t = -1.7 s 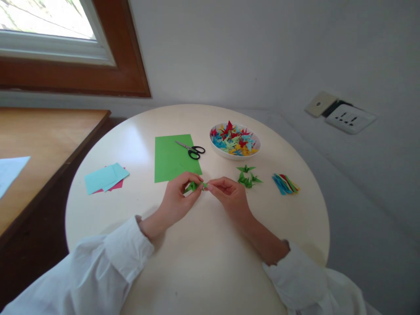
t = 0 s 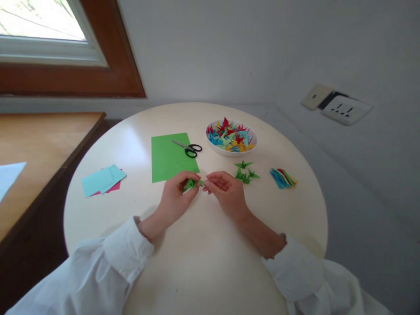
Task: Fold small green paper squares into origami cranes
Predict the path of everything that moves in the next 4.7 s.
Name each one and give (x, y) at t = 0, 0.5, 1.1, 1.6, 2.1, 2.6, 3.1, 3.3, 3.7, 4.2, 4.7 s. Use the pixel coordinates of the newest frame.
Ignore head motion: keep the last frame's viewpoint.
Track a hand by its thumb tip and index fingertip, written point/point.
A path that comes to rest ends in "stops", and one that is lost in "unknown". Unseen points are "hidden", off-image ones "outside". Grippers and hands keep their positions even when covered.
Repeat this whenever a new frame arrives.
green paper origami crane: (194, 183) (196, 183) (197, 183) (201, 181) (202, 179) (203, 181) (202, 181) (201, 181) (201, 182) (199, 186) (200, 193)
left hand: (200, 184)/(199, 181) (201, 186)/(202, 179) (200, 188)/(205, 177) (201, 184)/(199, 174) (206, 184)/(203, 179) (199, 183)/(202, 182) (196, 181)/(200, 182) (195, 180)/(199, 182) (197, 182)/(200, 184) (198, 175)/(198, 175) (204, 183)/(201, 186)
right hand: (203, 182)/(207, 180) (204, 181)/(208, 179) (202, 184)/(207, 178) (205, 180)/(211, 174) (208, 181)/(205, 181) (206, 181)/(205, 184) (206, 181)/(204, 184) (205, 181)/(203, 184) (205, 181)/(204, 185) (203, 186)/(203, 189) (203, 187)/(203, 188)

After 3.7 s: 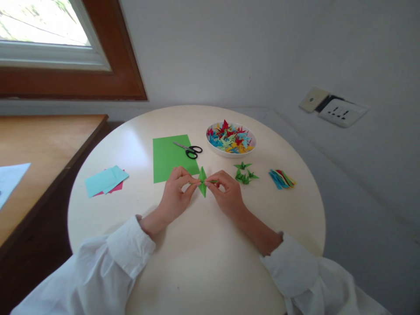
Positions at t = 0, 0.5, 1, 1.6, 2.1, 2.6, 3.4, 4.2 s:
green paper origami crane: (202, 182) (200, 186) (201, 192) (207, 199) (207, 200) (205, 200) (206, 200) (203, 186)
left hand: (198, 182)/(200, 184) (199, 175)/(199, 175) (204, 182)/(201, 186) (209, 191)/(205, 197) (208, 192)/(205, 199) (206, 193)/(201, 200) (207, 193)/(202, 200) (203, 181)/(199, 185)
right hand: (206, 181)/(205, 185) (204, 186)/(204, 189) (204, 187)/(204, 188) (207, 183)/(206, 188) (206, 186)/(207, 190) (208, 183)/(207, 188) (207, 182)/(207, 188) (210, 177)/(209, 173)

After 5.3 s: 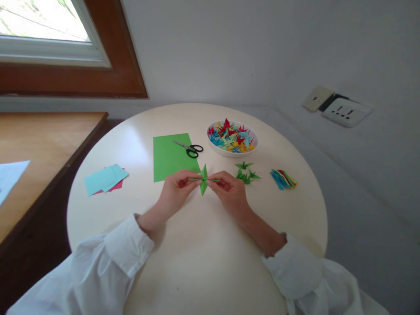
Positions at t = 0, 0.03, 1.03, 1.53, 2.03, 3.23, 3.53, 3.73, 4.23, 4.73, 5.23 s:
left hand: (203, 182)/(202, 179) (202, 182)/(202, 180) (205, 180)/(201, 175) (202, 182)/(199, 175) (202, 181)/(200, 181) (200, 178)/(198, 172) (194, 172)/(197, 176) (193, 172)/(198, 174) (192, 171)/(188, 179) (194, 172)/(194, 175) (196, 174)/(196, 175)
right hand: (207, 182)/(207, 181) (207, 182)/(206, 182) (206, 182)/(205, 183) (204, 183)/(207, 176) (201, 185)/(205, 175) (212, 176)/(210, 178) (212, 175)/(211, 179) (212, 175)/(211, 178) (214, 175)/(215, 180) (209, 180)/(210, 183) (209, 181)/(209, 178)

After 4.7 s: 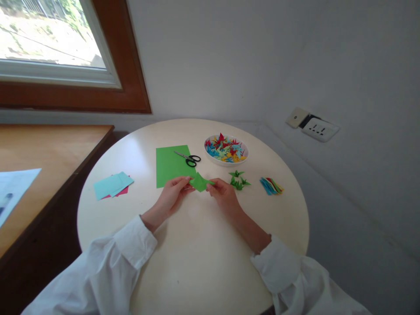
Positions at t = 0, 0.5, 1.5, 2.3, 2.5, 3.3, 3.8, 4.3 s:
green paper origami crane: (199, 183) (200, 184) (200, 194) (197, 192) (196, 190) stops
left hand: (193, 178)/(193, 181) (195, 180)/(195, 182) (202, 191)/(201, 192) (201, 188)/(199, 190) (199, 185)/(197, 187) (202, 186)/(202, 186) (201, 187)/(197, 185) (201, 187)/(195, 183)
right hand: (206, 185)/(207, 188) (206, 187)/(205, 184) (200, 192)/(204, 183) (203, 190)/(210, 187) (199, 196)/(201, 190) (202, 191)/(201, 192) (200, 191)/(202, 191) (199, 192)/(204, 188)

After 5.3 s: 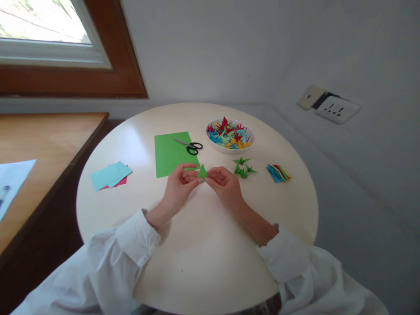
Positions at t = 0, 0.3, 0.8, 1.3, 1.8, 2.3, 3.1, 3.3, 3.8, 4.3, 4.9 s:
left hand: (206, 179)/(197, 169) (206, 179)/(197, 169) (207, 179)/(200, 172) (203, 178)/(200, 176) (206, 179)/(200, 177) (206, 181)/(197, 172) (200, 180)/(202, 176) (199, 180)/(202, 177) (198, 180)/(203, 179) (201, 178)/(204, 179) (203, 178)/(200, 173)

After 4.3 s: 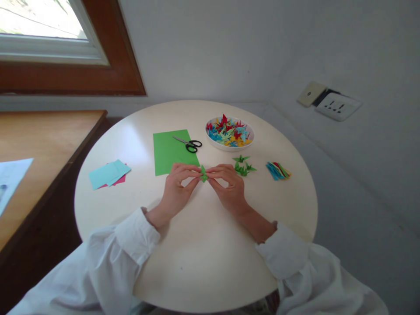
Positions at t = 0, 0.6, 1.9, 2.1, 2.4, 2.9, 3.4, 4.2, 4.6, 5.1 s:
left hand: (200, 176)/(203, 177) (203, 176)/(199, 172) (198, 170)/(193, 174) (198, 170)/(194, 167) (202, 176)/(195, 172) (204, 180)/(200, 177) (204, 181)/(197, 172) (199, 178)/(199, 177) (203, 179)/(202, 172) (207, 169)/(205, 166)
right hand: (207, 176)/(204, 179) (203, 178)/(205, 170) (200, 180)/(205, 183) (204, 175)/(207, 175) (208, 170)/(209, 169) (207, 173)/(206, 170) (208, 173)/(209, 178) (208, 175)/(211, 174) (205, 177)/(207, 171) (206, 168)/(207, 168)

